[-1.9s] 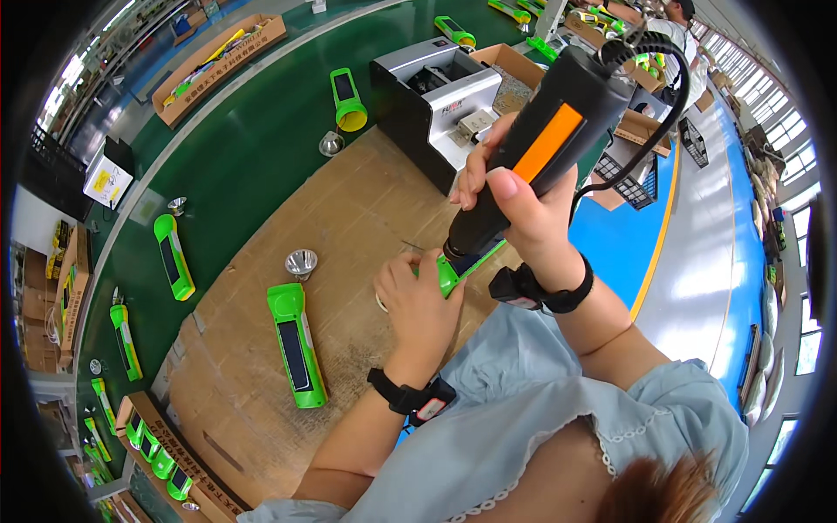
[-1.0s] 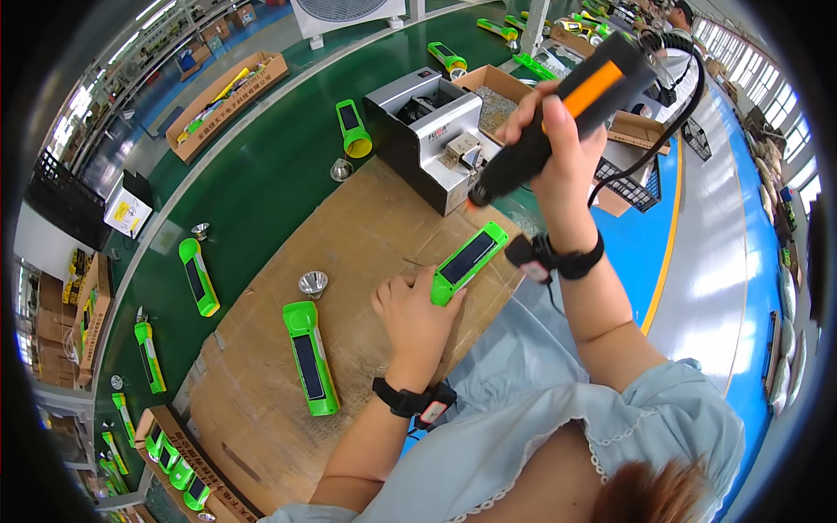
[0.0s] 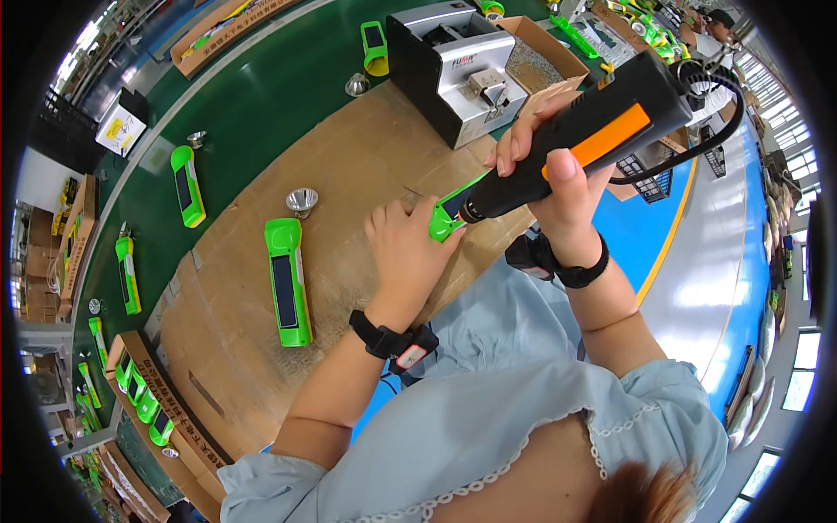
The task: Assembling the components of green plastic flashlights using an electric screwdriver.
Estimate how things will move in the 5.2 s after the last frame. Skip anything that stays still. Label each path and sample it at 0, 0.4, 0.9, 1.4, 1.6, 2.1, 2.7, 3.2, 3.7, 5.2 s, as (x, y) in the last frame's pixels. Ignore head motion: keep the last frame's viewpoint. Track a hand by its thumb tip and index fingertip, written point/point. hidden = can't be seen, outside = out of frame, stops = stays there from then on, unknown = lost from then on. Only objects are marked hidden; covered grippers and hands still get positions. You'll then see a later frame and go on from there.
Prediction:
black and orange electric screwdriver: (578, 141) (549, 146) (532, 139) (657, 166) (617, 143) (612, 110) (551, 19) (540, 15) (584, 48) (607, 95)
green plastic flashlight: (455, 212) (449, 214) (445, 221) (398, 211) (338, 96) (379, 38) stops
green plastic flashlight: (286, 281) (286, 281) (286, 281) (286, 281) (286, 281) (324, 288) (446, 209) (449, 212) (451, 217) (453, 219)
left hand: (457, 232)/(437, 202) (460, 233)/(438, 202) (458, 234)/(433, 205) (408, 238)/(372, 241) (366, 115)/(309, 117) (330, 265)/(306, 231) (420, 240)/(406, 205) (425, 240)/(411, 210) (429, 249)/(411, 221) (425, 253)/(413, 218)
right hand: (549, 152)/(541, 103) (489, 173)/(499, 126) (468, 169)/(482, 132) (658, 194)/(620, 125) (618, 162)/(587, 105) (574, 117)/(588, 90) (517, 3)/outside (499, 1)/outside (536, 33)/(566, 24) (557, 92)/(577, 71)

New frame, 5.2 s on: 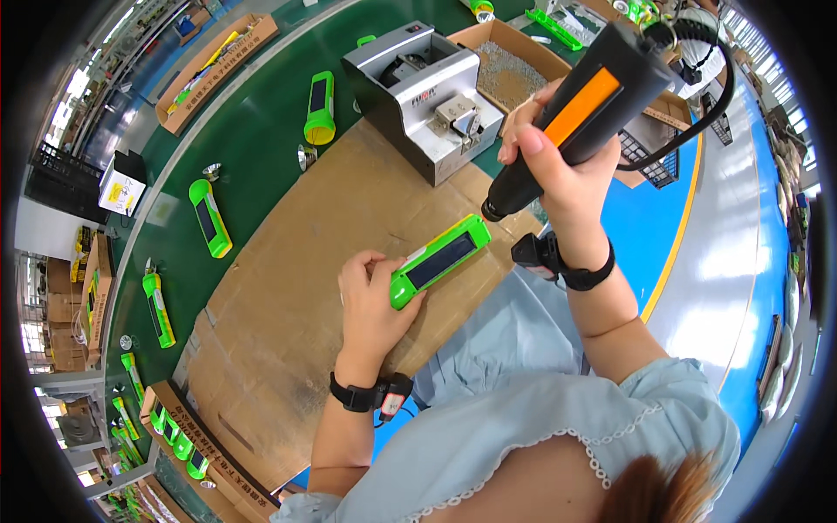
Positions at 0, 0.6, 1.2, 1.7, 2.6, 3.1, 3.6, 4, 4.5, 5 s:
black and orange electric screwdriver: (575, 120) (502, 124) (534, 117) (550, 27) (577, 135) (539, 140) (601, 88) (520, 33) (441, 162) (394, 179)
green plastic flashlight: (437, 263) (434, 256) (447, 260) (431, 251) stops
right hand: (514, 132)/(538, 96) (448, 153)/(469, 113) (474, 159)/(494, 99) (494, 13)/(523, 11) (527, 148)/(536, 108) (479, 167)/(502, 125) (565, 65)/(573, 41) (472, 15)/(502, 13) (407, 154)/(412, 109) (347, 211)/(357, 159)

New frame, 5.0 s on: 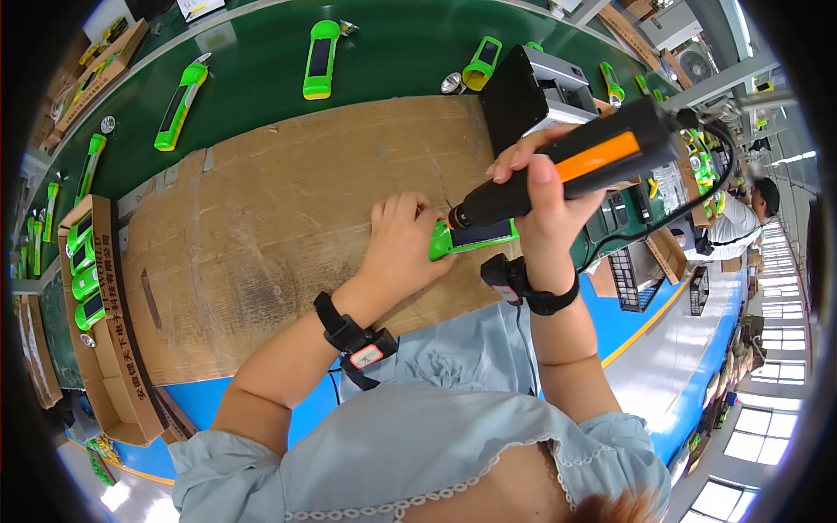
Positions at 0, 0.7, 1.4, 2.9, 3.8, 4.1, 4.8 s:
black and orange electric screwdriver: (569, 167) (601, 188) (646, 148) (563, 190) (643, 272) (669, 154) (652, 151)
green plastic flashlight: (468, 237) (488, 238) (489, 240) (493, 277) (523, 62) stops
green plastic flashlight: (320, 59) (320, 59) (320, 59) (320, 59) (364, 54) (339, 66) (430, 232)
left hand: (447, 253)/(438, 218) (447, 250)/(439, 216) (443, 251)/(440, 219) (430, 255)/(427, 219) (345, 79)/(346, 59) (318, 102)/(344, 77) (417, 245)/(435, 209)
right hand: (516, 158)/(544, 131) (593, 185)/(602, 145) (643, 117)/(647, 125) (519, 192)/(546, 163) (613, 256)/(638, 241) (653, 129)/(662, 127) (641, 127)/(642, 124)

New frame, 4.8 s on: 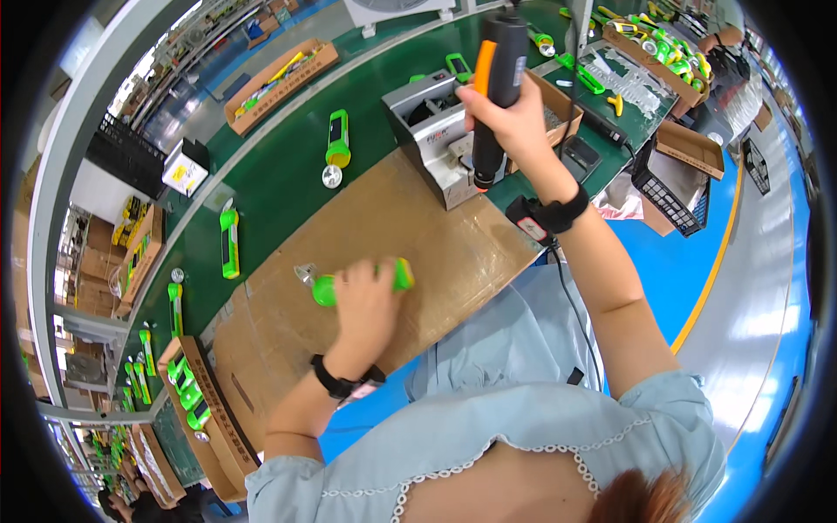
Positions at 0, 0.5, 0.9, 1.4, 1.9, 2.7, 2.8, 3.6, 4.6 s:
black and orange electric screwdriver: (494, 98) (499, 164) (490, 161) (489, 160) (475, 168) (549, 101) (541, 97) (549, 200) (505, 201)
green plastic flashlight: (362, 281) (411, 290) (403, 292) (399, 293) (401, 290) (410, 287) (409, 288) (408, 296) (403, 308)
left hand: (395, 288)/(389, 258) (471, 280)/(455, 254) stops
right hand: (455, 95)/(473, 84) (446, 193)/(467, 156) (436, 189)/(460, 156) (444, 181)/(460, 153) (435, 193)/(447, 164) (503, 91)/(530, 76) (498, 88)/(526, 73) (505, 208)/(520, 179) (454, 221)/(481, 189)

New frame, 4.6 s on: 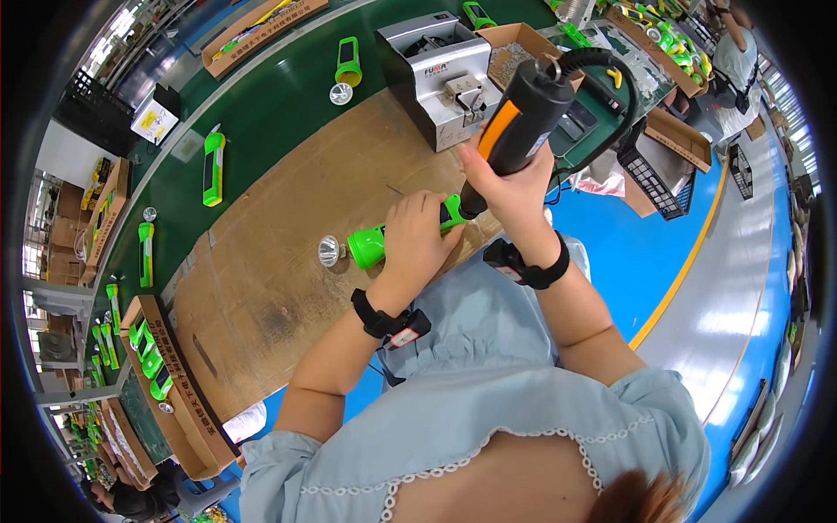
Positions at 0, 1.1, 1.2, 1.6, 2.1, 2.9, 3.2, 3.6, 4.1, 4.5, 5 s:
black and orange electric screwdriver: (515, 135) (511, 41) (513, 64) (554, 36) (529, 25) (429, 137) (420, 134) (415, 128) (571, 50) (529, 28) (509, 121)
green plastic flashlight: (407, 230) (429, 204) (420, 204) (395, 220) (396, 225) (397, 232) (395, 231) (389, 230) (391, 227) stops
left hand: (459, 227)/(445, 200) (426, 236)/(408, 210) (429, 237)/(410, 209) (424, 244)/(409, 215) stops
right hand: (458, 149)/(488, 122) (470, 26)/(484, 30) (474, 51)/(486, 44) (521, 4)/(545, 7) outside (399, 133)/(416, 97) (387, 145)/(401, 107) (367, 175)/(376, 132) (550, 8)/(567, 11) outside (503, 87)/(502, 67)

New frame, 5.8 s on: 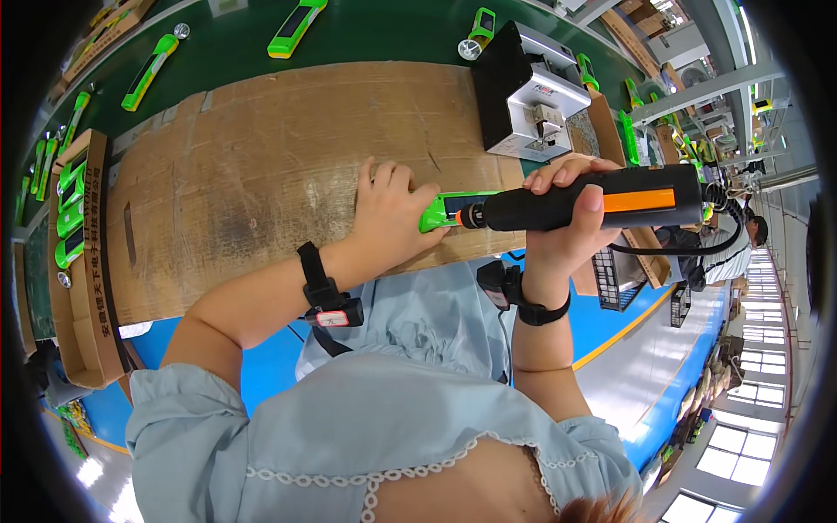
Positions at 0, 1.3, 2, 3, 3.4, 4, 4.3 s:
black and orange electric screwdriver: (585, 203) (671, 183) (606, 258) (648, 216) (643, 119) (642, 105) (634, 122)
green plastic flashlight: (452, 211) (494, 208) (477, 154) (474, 21) stops
green plastic flashlight: (297, 26) (297, 26) (297, 26) (440, 151) (556, 240) (543, 223) (542, 221)
left hand: (439, 227)/(435, 196) (425, 179)/(418, 178) (388, 189)/(386, 146) (361, 218)/(366, 162) (416, 233)/(461, 203) (423, 228)/(432, 196) (421, 229)/(432, 195)
right hand: (589, 192)/(599, 161) (641, 154)/(654, 152) (575, 246)/(598, 234) (622, 198)/(640, 188) (632, 90)/(644, 97) (625, 79)/(635, 86) (619, 95)/(625, 99)

